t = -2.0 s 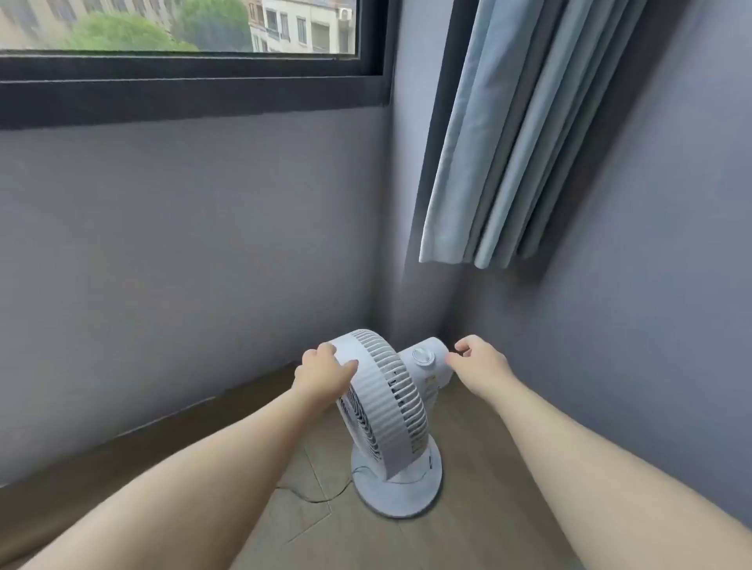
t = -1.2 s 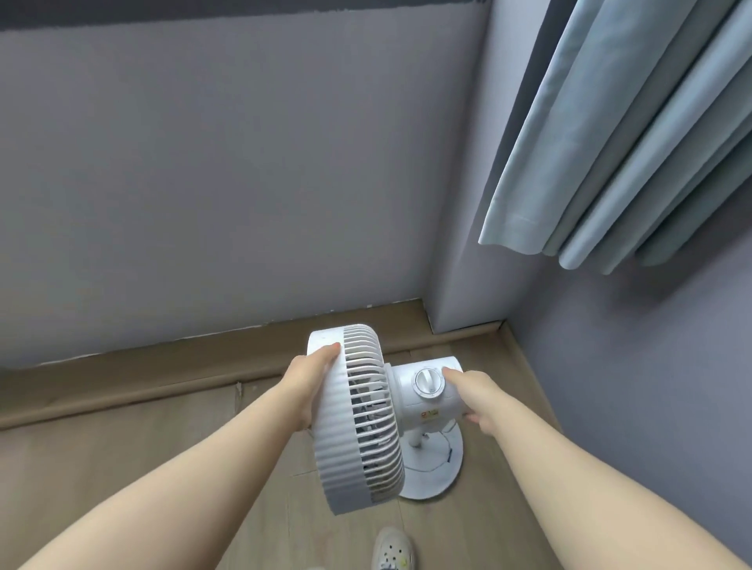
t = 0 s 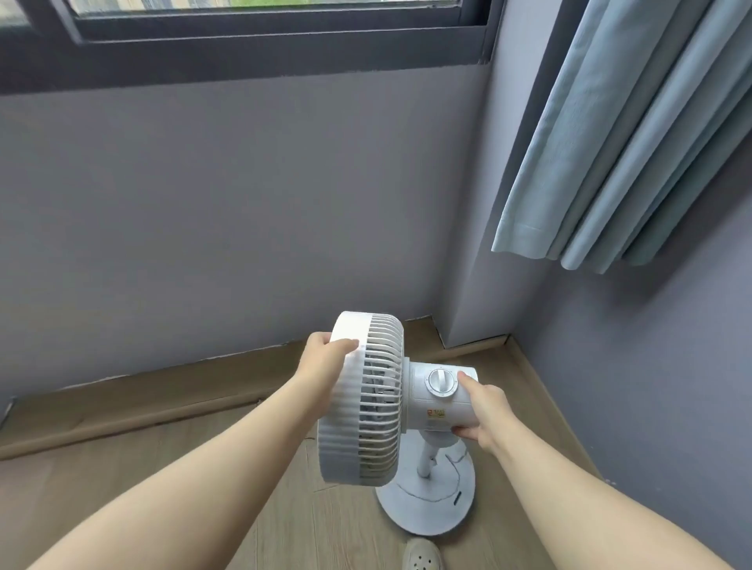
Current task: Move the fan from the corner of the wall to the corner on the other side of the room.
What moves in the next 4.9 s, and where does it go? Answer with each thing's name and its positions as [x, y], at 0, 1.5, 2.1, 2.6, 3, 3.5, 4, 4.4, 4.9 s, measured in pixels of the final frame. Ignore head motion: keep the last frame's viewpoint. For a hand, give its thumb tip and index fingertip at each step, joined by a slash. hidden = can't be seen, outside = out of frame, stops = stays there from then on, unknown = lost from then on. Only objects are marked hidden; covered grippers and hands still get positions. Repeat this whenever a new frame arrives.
white pedestal fan: [402, 414] outside hidden hidden hidden hidden hidden hidden hidden
white power cord: [452, 476] outside hidden hidden hidden hidden hidden hidden hidden

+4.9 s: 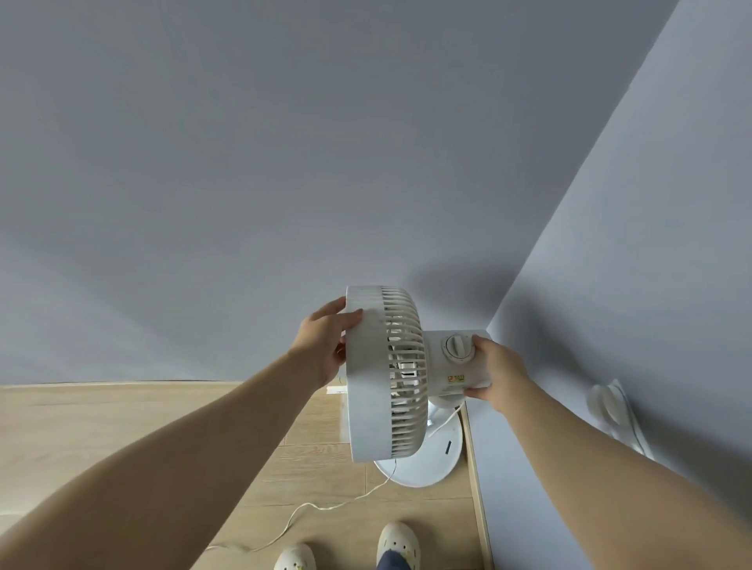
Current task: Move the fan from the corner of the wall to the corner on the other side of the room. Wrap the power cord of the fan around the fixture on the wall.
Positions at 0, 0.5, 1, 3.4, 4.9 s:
white pedestal fan: [415, 380] [418, 375] [395, 368] [402, 437] [402, 437]
white power cord: [335, 507] [338, 476] [328, 473] [440, 400] [598, 507]
left hand: [362, 316]/[358, 298] [364, 317]/[358, 301] [337, 302]/[331, 296] [454, 420]/[442, 389] [494, 405]/[512, 405]
right hand: [467, 338]/[476, 345] [465, 332]/[469, 336] [445, 326]/[448, 338] [485, 450]/[475, 448] [595, 516]/[607, 540]

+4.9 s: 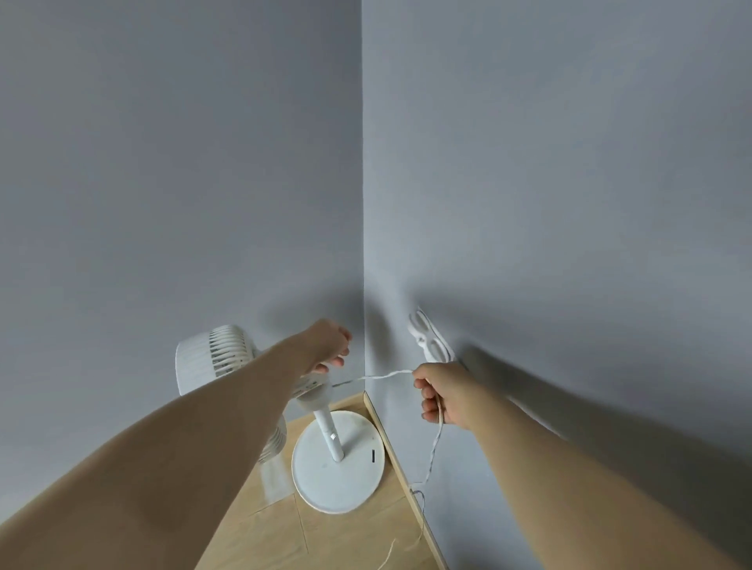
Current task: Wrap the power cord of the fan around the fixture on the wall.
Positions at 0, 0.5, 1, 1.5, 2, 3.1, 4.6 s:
white power cord: [414, 373] [447, 384] [449, 366] [436, 368] [458, 367] [459, 367] [386, 337]
left hand: [341, 340]/[354, 337] [376, 333]/[391, 333] [410, 331]/[426, 338] [375, 315]/[386, 321] [407, 340]/[421, 348] [407, 322]/[428, 324] [426, 315]/[424, 318]
right hand: [418, 382]/[420, 386] [462, 396]/[458, 397] [464, 377]/[452, 378] [465, 380]/[450, 374] [460, 362]/[453, 360] [469, 387]/[456, 376] [447, 318]/[431, 311]

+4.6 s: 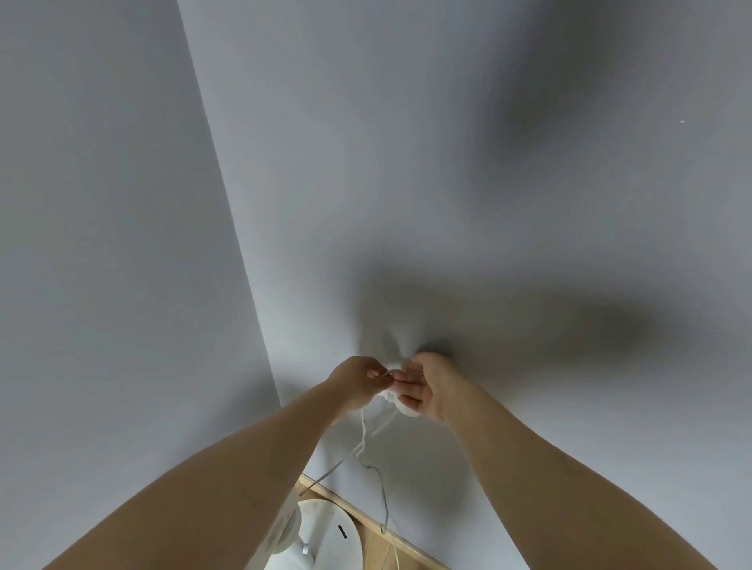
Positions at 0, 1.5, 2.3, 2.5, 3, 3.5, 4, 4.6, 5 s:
white power cord: [364, 417] [404, 422] [442, 432] [448, 423] [450, 403] [441, 372] [381, 365] [339, 335] [337, 384]
left hand: [392, 374]/[385, 376] [379, 377]/[389, 418] [380, 377]/[383, 411] [377, 373]/[363, 393] [359, 385]/[358, 370] [350, 362]/[355, 367] [385, 355]/[395, 376] [301, 321]/[302, 341] [292, 404]/[299, 402]
right hand: [413, 366]/[401, 369] [414, 434]/[410, 424] [462, 441]/[480, 479] [474, 433]/[478, 446] [475, 414]/[465, 415] [449, 369]/[440, 363] [403, 342]/[401, 347] [418, 392]/[410, 390] [426, 415]/[418, 416]

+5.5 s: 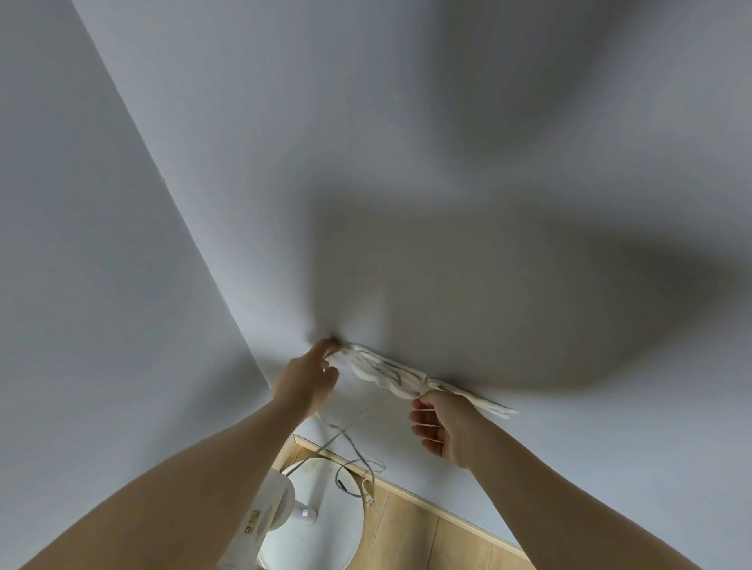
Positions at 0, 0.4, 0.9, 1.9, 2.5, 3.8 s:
white power cord: [335, 358] [337, 353] [348, 396] [438, 395] [439, 372] [351, 334]
left hand: [328, 365]/[338, 345] [333, 343]/[325, 348] [351, 398]/[341, 405] [353, 367]/[343, 361] [347, 350]/[333, 353] [330, 319]/[339, 317]
right hand: [420, 406]/[411, 410] [424, 409]/[415, 411] [422, 418]/[413, 421] [464, 407]/[449, 417] [462, 376]/[454, 384] [367, 351]/[371, 356]

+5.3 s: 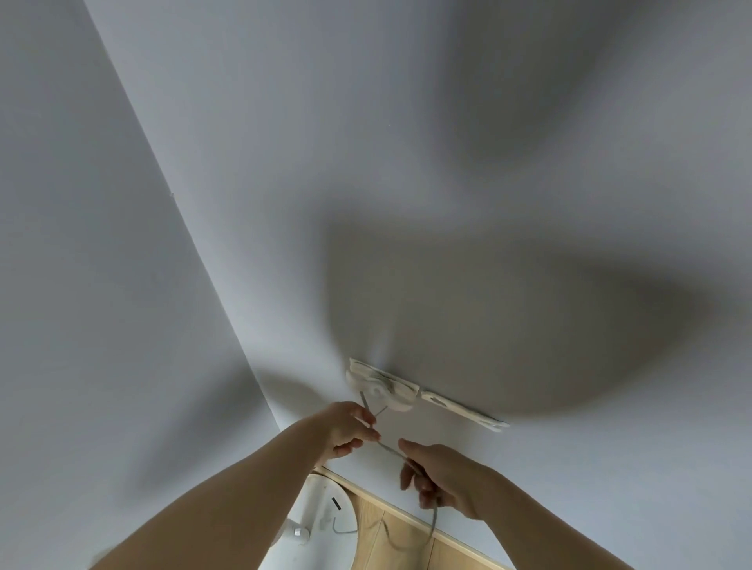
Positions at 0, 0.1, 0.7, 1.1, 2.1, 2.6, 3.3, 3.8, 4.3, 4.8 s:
white power cord: [390, 449] [397, 447] [446, 406] [432, 382] [345, 353] [335, 367] [371, 430] [411, 440] [425, 445] [446, 427]
left hand: [379, 440]/[378, 427] [377, 434]/[379, 423] [376, 415]/[398, 374] [366, 400]/[383, 372] [292, 349]/[311, 342] [307, 371]/[322, 365] [375, 437]/[370, 423] [397, 430]/[392, 420] [391, 428]/[398, 419] [396, 426]/[408, 379]
right hand: [404, 444]/[403, 486] [419, 450]/[431, 486] [466, 417]/[454, 428] [452, 386]/[444, 392] [398, 383]/[395, 387] [440, 417]/[430, 423] [427, 436]/[417, 443] [410, 457]/[406, 433] [448, 456]/[463, 490] [479, 443]/[470, 456]

